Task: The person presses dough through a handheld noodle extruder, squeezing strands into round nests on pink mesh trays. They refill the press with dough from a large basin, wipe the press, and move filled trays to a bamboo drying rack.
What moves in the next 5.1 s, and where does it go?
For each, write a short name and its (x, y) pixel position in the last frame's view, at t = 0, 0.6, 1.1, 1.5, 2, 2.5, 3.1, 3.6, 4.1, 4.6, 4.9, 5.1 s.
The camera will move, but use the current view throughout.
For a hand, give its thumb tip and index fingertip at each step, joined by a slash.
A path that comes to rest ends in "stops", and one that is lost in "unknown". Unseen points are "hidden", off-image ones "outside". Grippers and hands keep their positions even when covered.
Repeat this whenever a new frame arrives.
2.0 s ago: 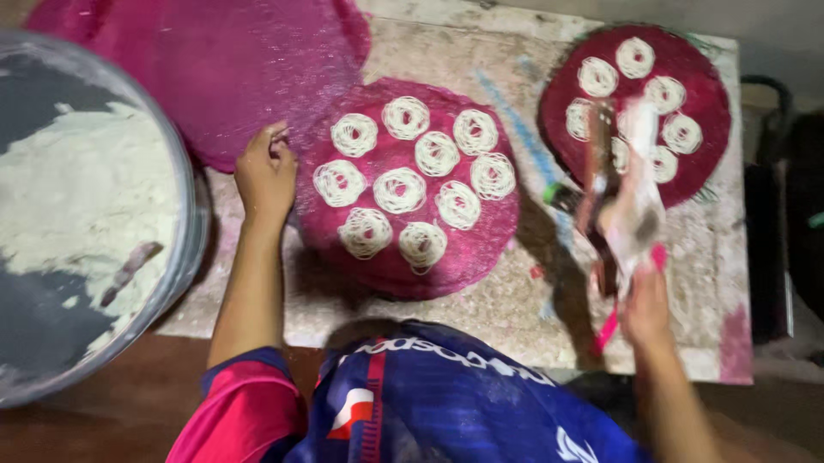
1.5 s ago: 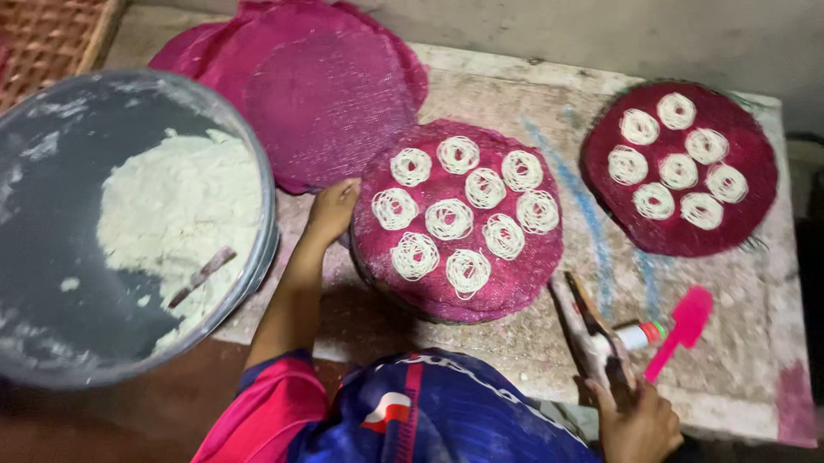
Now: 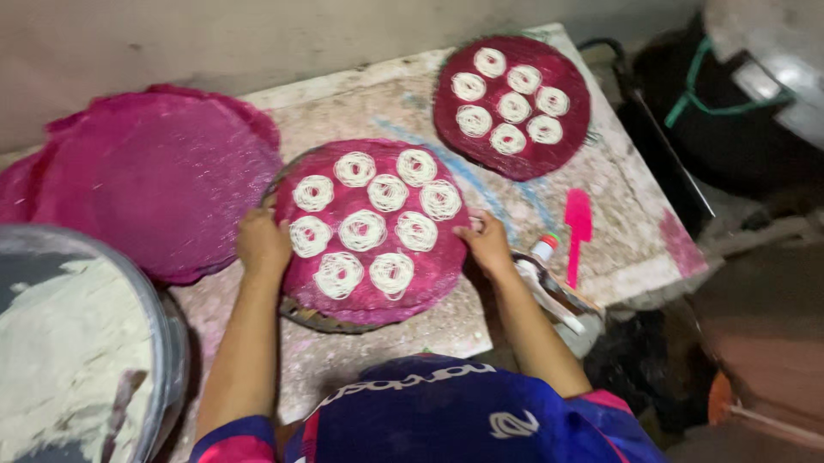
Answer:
wooden handheld noodle press: (551, 288) (551, 288) (551, 288) (531, 262) (533, 226) (511, 192) (323, 267) (277, 272) (290, 251) (292, 230) (176, 343) outside
pink mesh sheet with ten noodle nests: (371, 229) (477, 216) (594, 186) (579, 180) stops
thin purple-pink mesh sheet: (161, 183) (161, 183) (161, 183) (161, 183) (179, 172) (310, 179) (342, 217) stops
left hand: (288, 217)/(268, 204) (407, 156)/(405, 150) (533, 139)/(522, 129) (305, 144)/(298, 129) (234, 206)/(230, 200) (356, 228)/(366, 207) (251, 228)/(301, 193) (218, 249)/(254, 249) (226, 230)/(260, 231) (308, 240)/(308, 230) (307, 310)/(296, 279) (252, 375)/(261, 333)
right hand: (448, 223)/(454, 215) (585, 179)/(587, 173) (709, 175)/(713, 163) (547, 309)/(562, 268) (551, 266)/(560, 248) (547, 246)/(536, 235) (431, 239)/(431, 276) (369, 241)/(408, 259) (377, 228)/(415, 238) (382, 216)/(389, 223) (364, 298)/(351, 261) (316, 347)/(262, 279)

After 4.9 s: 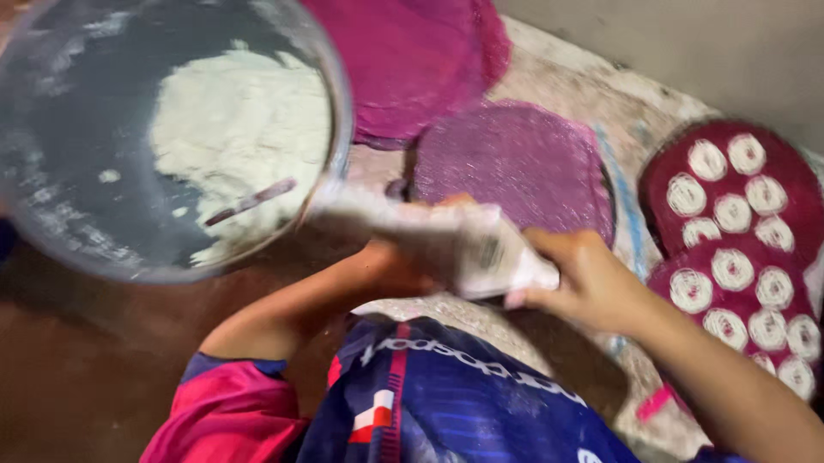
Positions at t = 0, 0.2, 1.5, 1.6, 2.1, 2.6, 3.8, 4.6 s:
wooden handheld noodle press: (466, 247) (409, 285) (105, 165) (103, 161) (93, 144) (91, 129) (41, 109) (38, 146)
dough-covered knife: (251, 202) (251, 202) (251, 202) (251, 202) (251, 202) (251, 202) (206, 143) (256, 190)
small nest of white dough strands: (472, 240) (472, 240) (470, 236) (479, 245) (455, 218) hidden hidden hidden
left hand: (460, 259)/(468, 226) (412, 288)/(437, 257) (134, 195)/(145, 188) (128, 199)/(139, 194) (128, 173)/(113, 144) (134, 149)/(86, 96) (76, 152)/(80, 136) (80, 164)/(3, 96)
right hand: (516, 291)/(519, 247) (470, 306)/(471, 213) (479, 249)/(492, 238) (483, 264)/(491, 253) (449, 223)/(459, 213) (190, 175)/(129, 156) (260, 173)/(207, 145) (289, 173)/(290, 165)

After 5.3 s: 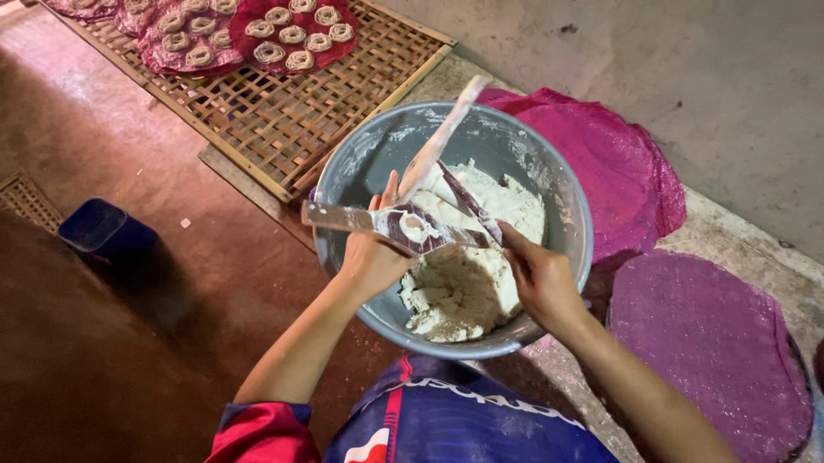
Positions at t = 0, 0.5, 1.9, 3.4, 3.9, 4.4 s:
wooden handheld noodle press: (409, 219) (385, 226) (377, 244) (409, 238) (421, 233) (424, 228)
dough-covered knife: (472, 206) (465, 262) hidden (479, 242) (471, 243) (464, 240)
left hand: (421, 247)/(384, 172) (397, 263)/(375, 187) (407, 255)/(376, 203) (416, 254)/(421, 211) (426, 243)/(429, 186) (433, 246)/(431, 188)
right hand: (505, 253)/(499, 221) (516, 271)/(479, 256) (506, 296)/(491, 293) (544, 271)/(528, 254) (532, 270)/(507, 247) (522, 265)/(494, 233)

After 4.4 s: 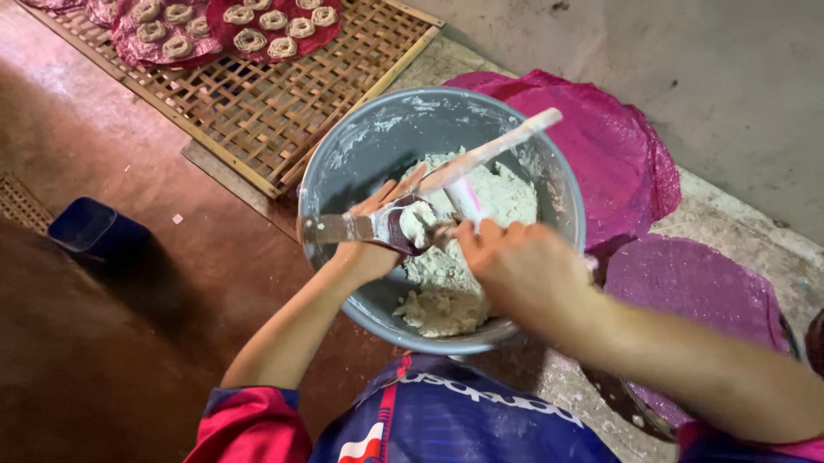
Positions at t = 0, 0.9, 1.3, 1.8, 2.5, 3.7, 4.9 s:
wooden handheld noodle press: (412, 219) (386, 174) (430, 194) (699, 400) (781, 436) (741, 379) outside
dough-covered knife: (451, 231) (436, 229) (441, 260) (447, 298) stops
small nest of white dough strands: hidden hidden hidden hidden hidden (683, 371) (692, 355)
left hand: (422, 237)/(417, 178) (390, 189)/(356, 121) (432, 242)/(442, 223) (662, 435)/(655, 387) (697, 332)/(798, 291) (656, 268)/(682, 273) (657, 350)/(660, 335)
right hand: (510, 255)/(481, 223) (455, 262)/(447, 232) (500, 253)/(508, 202) outside/(814, 431) outside (792, 419)/(754, 453) outside/(805, 452)

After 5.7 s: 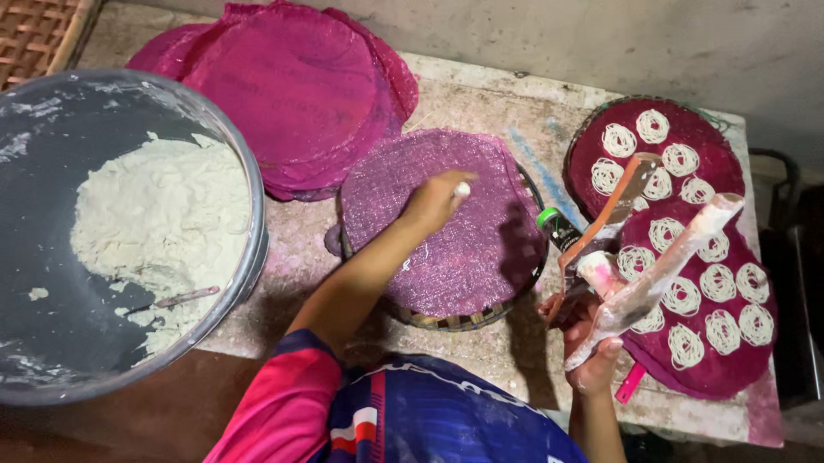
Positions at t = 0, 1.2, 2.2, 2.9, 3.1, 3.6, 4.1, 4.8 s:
wooden handheld noodle press: (618, 273) (604, 246) (446, 238) (452, 219) (457, 220) (441, 238) (415, 190) (418, 171)
left hand: (462, 197)/(476, 177) (191, 216)/(145, 176) (343, 169)/(362, 173) (358, 145)/(392, 153) (391, 192)/(418, 210) (318, 171)/(381, 149) (302, 136)/(331, 144) (309, 123)/(362, 125)
right hand: (622, 345)/(567, 294) (613, 296)/(576, 256) (492, 249)/(495, 292) (492, 239)/(495, 264) (494, 242)/(491, 257) (501, 238)/(489, 272) (448, 196)/(466, 232) (451, 182)/(466, 205)

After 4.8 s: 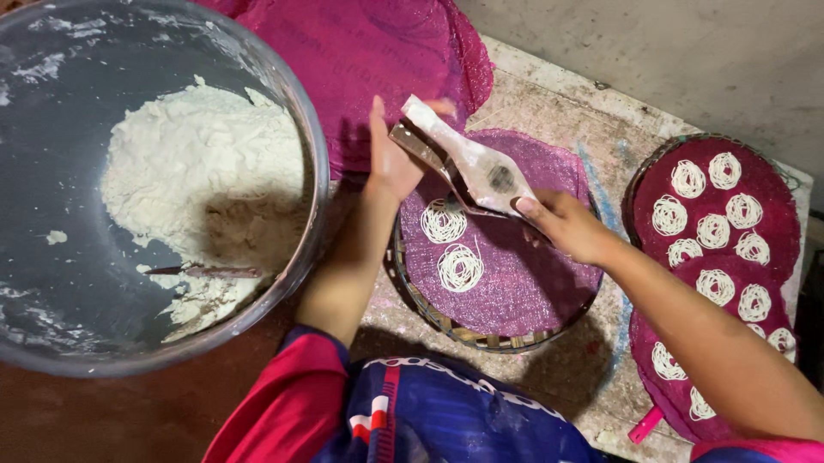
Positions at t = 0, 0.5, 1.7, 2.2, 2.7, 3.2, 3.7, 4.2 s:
wooden handheld noodle press: (487, 180) (546, 177) (618, 254) (502, 249) (494, 214) (502, 195) (512, 172) (580, 220)
thin purple-pink mesh sheet: (500, 231) (500, 231) (494, 236) (512, 256) stops
round woven bamboo tray: (493, 244) (493, 244) (492, 252) (509, 273) stops
left hand: (378, 103)/(437, 118) (422, 212)/(434, 187) (405, 231)/(400, 217) (401, 153)/(459, 148) (398, 124)/(427, 151) (406, 111)/(434, 134) (450, 161)/(454, 150) (453, 236)/(459, 203)
right hand: (521, 200)/(525, 223) (573, 219)/(545, 223) (644, 316)/(600, 260) (551, 262)/(523, 293) (526, 226)/(530, 259) (531, 213)/(536, 236) (547, 207)/(538, 212) (611, 276)/(562, 271)

